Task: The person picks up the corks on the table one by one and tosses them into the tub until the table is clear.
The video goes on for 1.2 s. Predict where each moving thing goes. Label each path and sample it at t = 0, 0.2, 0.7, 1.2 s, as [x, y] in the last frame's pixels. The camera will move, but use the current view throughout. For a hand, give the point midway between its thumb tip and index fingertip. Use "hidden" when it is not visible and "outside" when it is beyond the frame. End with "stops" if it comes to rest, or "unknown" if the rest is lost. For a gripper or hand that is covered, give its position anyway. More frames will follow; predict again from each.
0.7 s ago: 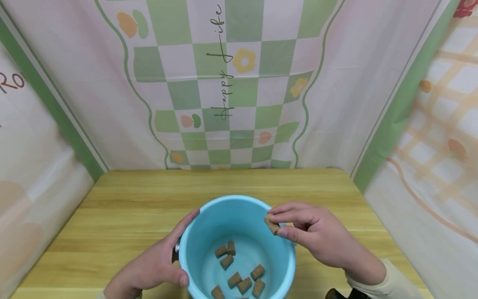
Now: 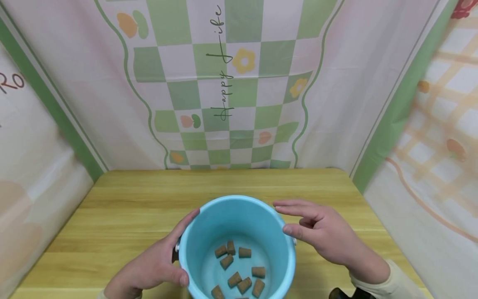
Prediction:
right hand: [289, 218] [293, 216] [300, 212] [302, 211]

